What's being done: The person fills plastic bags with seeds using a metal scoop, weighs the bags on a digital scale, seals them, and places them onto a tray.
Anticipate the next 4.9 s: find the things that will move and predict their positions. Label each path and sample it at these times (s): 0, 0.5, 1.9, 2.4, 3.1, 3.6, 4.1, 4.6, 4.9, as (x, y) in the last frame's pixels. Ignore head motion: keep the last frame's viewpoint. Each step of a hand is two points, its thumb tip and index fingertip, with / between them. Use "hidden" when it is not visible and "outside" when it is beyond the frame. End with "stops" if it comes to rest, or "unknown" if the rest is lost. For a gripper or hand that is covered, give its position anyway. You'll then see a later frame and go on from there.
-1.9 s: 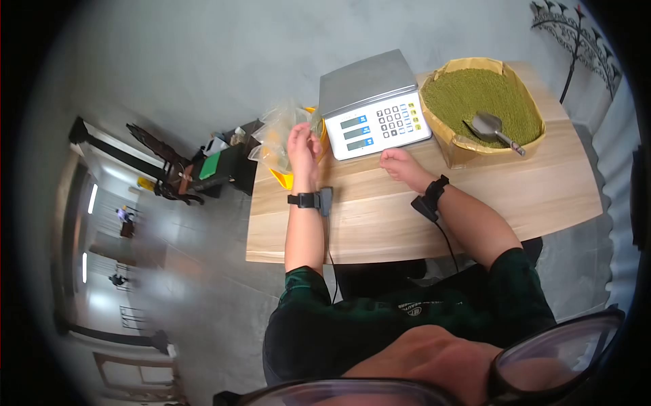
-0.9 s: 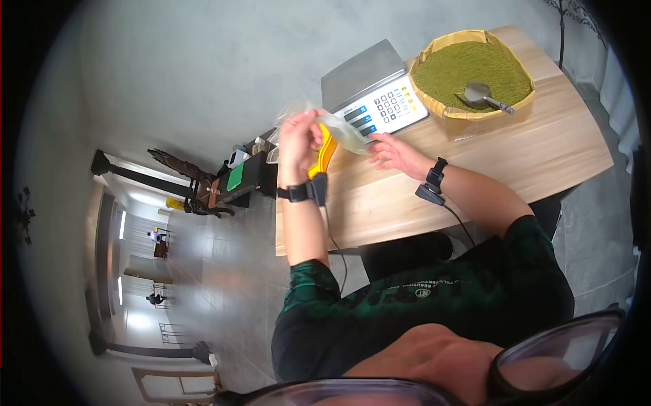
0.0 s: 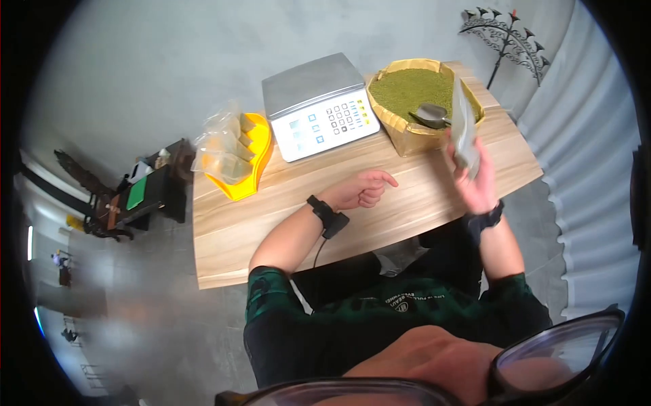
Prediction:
clear plastic seed bag: (464, 132) (436, 94) (443, 61) (433, 68) (412, 101) (236, 202) (248, 232) (244, 237) (244, 237)
clear plastic seed bag: (222, 163) (222, 163) (222, 163) (222, 163) (222, 163) (222, 163) (222, 163) (221, 163) (242, 151)
right hand: (477, 138)/(458, 125) (459, 76)/(457, 67) (454, 37)/(458, 35) (447, 40)/(452, 39) (465, 90)/(456, 88) (339, 176)/(335, 185) (346, 174)/(341, 183) (346, 174)/(341, 183) (346, 178)/(330, 176)

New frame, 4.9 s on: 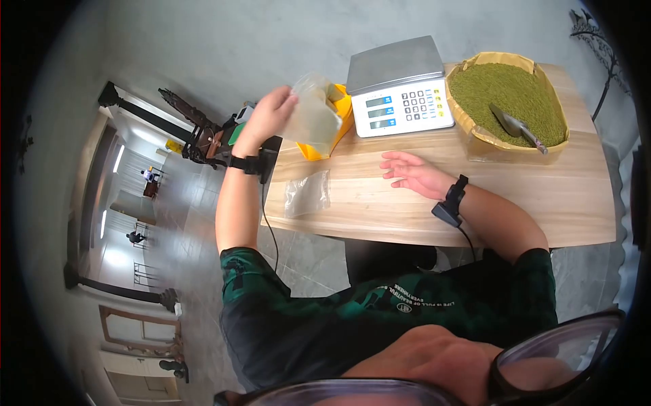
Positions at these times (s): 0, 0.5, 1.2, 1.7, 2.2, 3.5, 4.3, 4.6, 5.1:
clear plastic seed bag: (311, 122) (402, 126) (528, 92) (507, 77) (515, 65) (529, 82) (500, 58) (399, 113) (352, 157)
left hand: (296, 98)/(293, 102) (363, 94)/(378, 102) (409, 127)/(416, 140) (409, 127)/(416, 141) (409, 128)/(416, 141) (409, 128)/(416, 141) (410, 136)/(422, 143) (393, 137)/(400, 118) (334, 161)/(350, 150)
right hand: (396, 166)/(385, 161) (428, 128)/(401, 131) (545, 76)/(545, 75) (491, 45)/(507, 35) (495, 40)/(511, 21) (528, 63)/(533, 46) (519, 47)/(524, 26) (428, 116)/(439, 83) (399, 152)/(397, 152)

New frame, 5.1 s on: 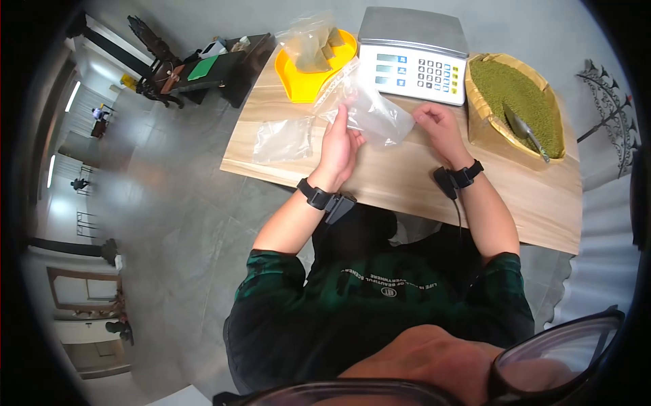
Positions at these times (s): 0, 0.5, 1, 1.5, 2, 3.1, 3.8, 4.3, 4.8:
clear plastic seed bag: (366, 107) (322, 110) (282, 137) (274, 134) stops
clear plastic seed bag: (305, 50) (305, 50) (305, 50) (305, 50) (306, 50) (444, 94) (512, 79) (543, 98) (546, 103)
left hand: (343, 106)/(360, 98) (293, 110)/(295, 97) (303, 163)/(294, 139) (278, 122)/(279, 104) (289, 46)/(281, 42) (445, 59)/(448, 64) (421, 97)/(429, 107) stops
right hand: (415, 115)/(411, 114) (413, 121)/(408, 129) (423, 115)/(416, 124) (424, 114)/(419, 123) (426, 115)/(421, 122) (466, 98)/(441, 86) (536, 91)/(520, 79) (568, 87)/(568, 93) (544, 65)/(555, 62)

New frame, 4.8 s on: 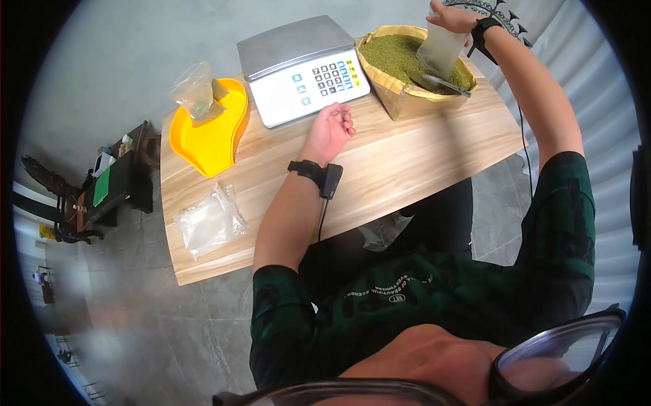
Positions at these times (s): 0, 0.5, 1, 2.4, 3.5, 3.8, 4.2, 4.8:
clear plastic seed bag: (441, 49) (444, 48) (452, 48) (398, 56) (209, 218) (204, 215) stops
clear plastic seed bag: (194, 94) (194, 94) (194, 94) (194, 94) (194, 94) (194, 94) (194, 94) (210, 106)
left hand: (337, 103)/(346, 109) (337, 103)/(347, 110) (337, 103)/(348, 110) (397, 137)/(395, 113) (242, 232)/(215, 206) (213, 207)/(193, 183) (183, 105)/(180, 92) (199, 59)/(195, 67)
right hand: (430, 18)/(436, 9) (448, 29)/(438, 8) (460, 35)/(453, 19) (439, 29)/(436, 12) (333, 118)/(326, 124) (331, 118)/(324, 125) (329, 119)/(326, 125) (330, 118)/(321, 128)

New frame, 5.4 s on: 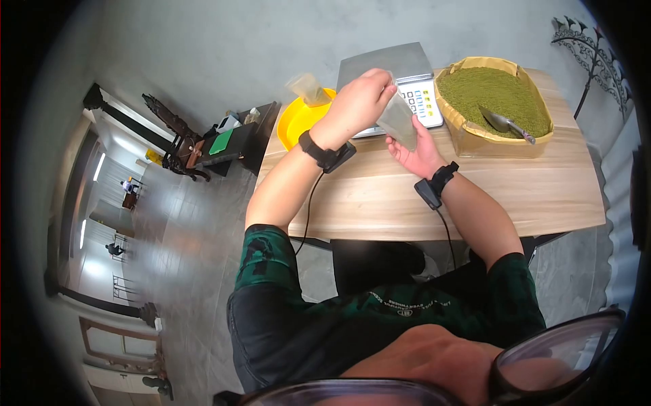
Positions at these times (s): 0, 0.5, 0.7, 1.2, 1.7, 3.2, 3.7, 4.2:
clear plastic seed bag: (398, 119) (394, 117) (405, 109) (460, 66) (515, 79) (483, 78) (486, 70) (483, 65)
left hand: (395, 88)/(386, 88) (343, 89)/(352, 94) (366, 106)/(379, 115) (402, 127)/(408, 144) (407, 130)/(410, 144) unknown
right hand: (412, 116)/(389, 119) (414, 116)/(394, 117) (421, 111)/(399, 114) (478, 76)/(455, 69) (542, 81)/(535, 85) (497, 43)/(513, 39) (510, 39)/(519, 38) (515, 40)/(521, 41)

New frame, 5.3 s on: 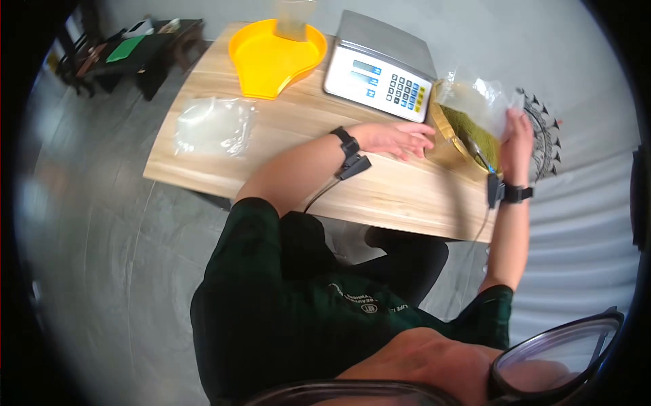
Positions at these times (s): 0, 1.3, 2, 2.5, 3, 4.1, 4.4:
clear plastic seed bag: (478, 101) (212, 125) stops
clear plastic seed bag: (293, 18) (293, 18) (294, 25) (360, 78) (420, 107) (506, 122) (493, 129)
left hand: (423, 141)/(430, 134) (240, 67)/(233, 59) (288, 8)/(279, 9) (376, 39)/(362, 44) (447, 82)/(440, 88) unknown
right hand: (509, 110)/(505, 105) (391, 124)/(382, 124) (389, 119)/(380, 123) (396, 121)/(374, 117) (429, 117)/(406, 106) (521, 131)/(517, 128) (512, 125)/(513, 125)

